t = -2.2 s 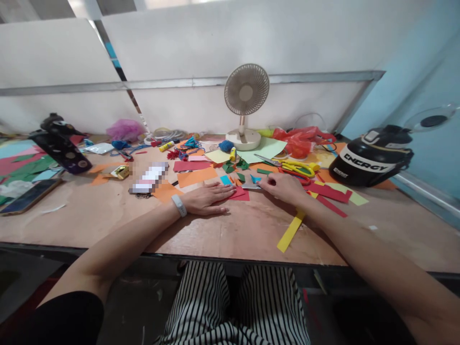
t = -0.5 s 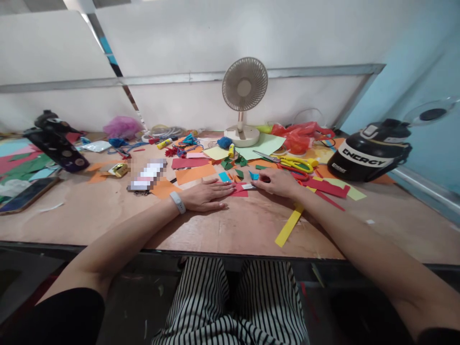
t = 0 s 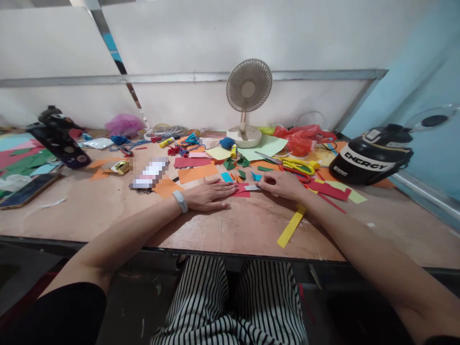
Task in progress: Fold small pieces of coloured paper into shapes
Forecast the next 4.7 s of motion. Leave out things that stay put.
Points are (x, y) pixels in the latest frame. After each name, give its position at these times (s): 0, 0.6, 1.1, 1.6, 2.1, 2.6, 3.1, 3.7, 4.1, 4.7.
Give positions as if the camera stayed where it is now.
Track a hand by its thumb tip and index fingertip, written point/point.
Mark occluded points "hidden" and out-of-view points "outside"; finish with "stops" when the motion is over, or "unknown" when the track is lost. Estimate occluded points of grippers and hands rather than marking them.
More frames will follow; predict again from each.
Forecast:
orange-handled scissors: (278, 190) (277, 192) (272, 192) (271, 192) (269, 193) (264, 195) (286, 186) stops
right hand: (257, 182)/(265, 187) (254, 183)/(265, 189) (251, 184)/(263, 190) (249, 185)/(260, 190) (249, 185)/(257, 190) (249, 188)/(257, 193) (257, 174)/(260, 179) (262, 170)/(260, 168) (243, 178)/(242, 183) (240, 190)/(236, 189)

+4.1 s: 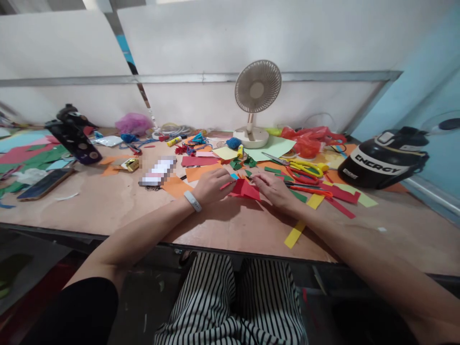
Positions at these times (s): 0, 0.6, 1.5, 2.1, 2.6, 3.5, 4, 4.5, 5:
left hand: (236, 182)/(234, 183) (241, 200)/(242, 201) (236, 204)/(241, 198) (237, 205)/(240, 197) (236, 205)/(240, 197) (236, 204)/(240, 197) (236, 205)/(240, 198) (235, 205)/(239, 196) (244, 207)/(247, 188)
right hand: (252, 178)/(250, 183) (247, 189)/(243, 189) (249, 197)/(247, 200) (251, 197)/(252, 201) (250, 201)/(249, 204) (247, 202)/(247, 203) stops

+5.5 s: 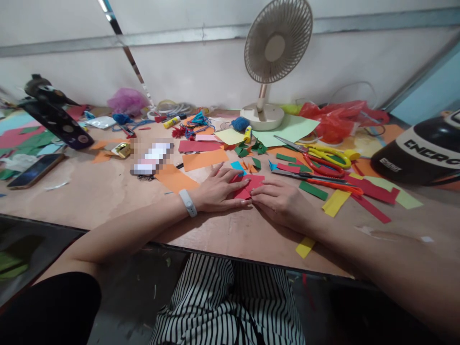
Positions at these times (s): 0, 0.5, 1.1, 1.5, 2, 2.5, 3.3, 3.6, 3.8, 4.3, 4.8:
red paper strip: (249, 187) (248, 187) (249, 188) (249, 187) (249, 187) (243, 183) (238, 183) (239, 183) (239, 183) (241, 184) (243, 184)
left hand: (248, 205)/(250, 183) (248, 208)/(251, 182) (248, 208)/(250, 183) (249, 208)/(250, 183) (248, 211)/(254, 182) (244, 228)/(255, 192) (242, 235)/(254, 196) (241, 236)/(255, 197) (241, 238)/(255, 197) (240, 239)/(255, 198) (242, 236)/(258, 196)
right hand: (255, 200)/(251, 205) (256, 199)/(256, 200) (255, 201)/(253, 203) (254, 201)/(253, 203) (255, 208)/(254, 208) (257, 207)/(257, 213) (254, 195)/(247, 189) (256, 194)/(250, 191) (256, 195)/(249, 192) (262, 198)/(254, 198) (271, 202)/(265, 203)

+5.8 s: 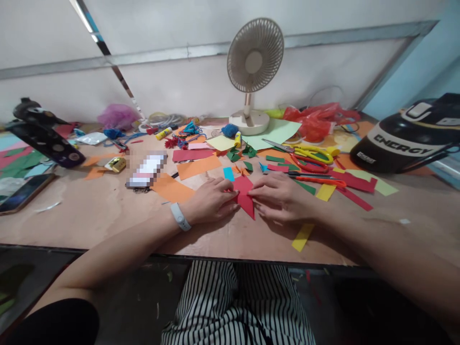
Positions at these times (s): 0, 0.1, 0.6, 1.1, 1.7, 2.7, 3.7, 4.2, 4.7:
red paper strip: (244, 195) (244, 194) (244, 188) (244, 186) (242, 182) (247, 184) (246, 184) stops
left hand: (240, 205)/(237, 199) (240, 204)/(237, 198) (241, 204)/(239, 196) (242, 204)/(240, 200) (242, 203)/(242, 199) (239, 204)/(247, 197) (236, 204)/(245, 195) (237, 203)/(246, 195) (237, 201)/(242, 199)
right hand: (258, 204)/(249, 197) (257, 211)/(246, 202) (255, 206)/(247, 205) (253, 200)/(248, 201) (251, 197)/(248, 192) (252, 197)/(250, 198) (251, 197)/(250, 199) (254, 195)/(248, 195) (255, 190)/(253, 192)

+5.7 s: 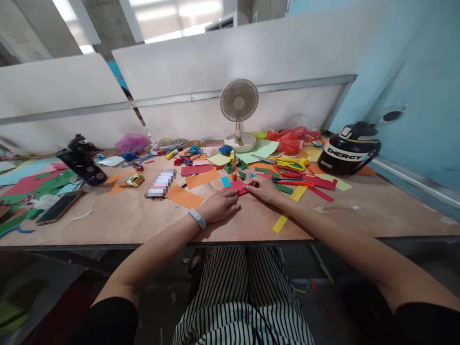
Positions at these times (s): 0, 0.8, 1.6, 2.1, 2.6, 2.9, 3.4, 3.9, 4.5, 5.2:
left hand: (242, 207)/(242, 200) (245, 214)/(244, 193) (242, 204)/(244, 190) (251, 213)/(245, 189) (252, 214)/(248, 189) (251, 215)/(249, 189) (254, 215)/(248, 189) (253, 215)/(249, 190) (250, 229)/(255, 195) (248, 219)/(247, 191)
right hand: (245, 186)/(248, 188) (245, 184)/(247, 185) (244, 183)/(246, 184) (245, 182)/(246, 183) (243, 182)/(245, 182) (244, 181)/(245, 182) (242, 180)/(243, 174) (244, 181)/(245, 182) stops

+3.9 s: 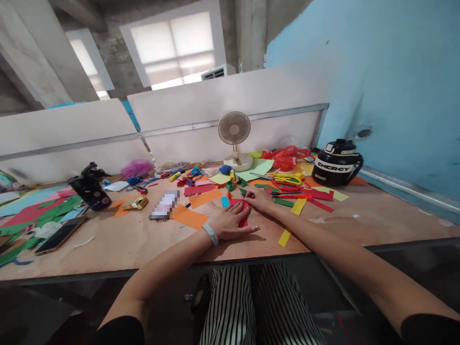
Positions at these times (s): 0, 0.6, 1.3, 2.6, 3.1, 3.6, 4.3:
left hand: (258, 231)/(251, 207) (257, 245)/(257, 211) (254, 235)/(249, 208) stops

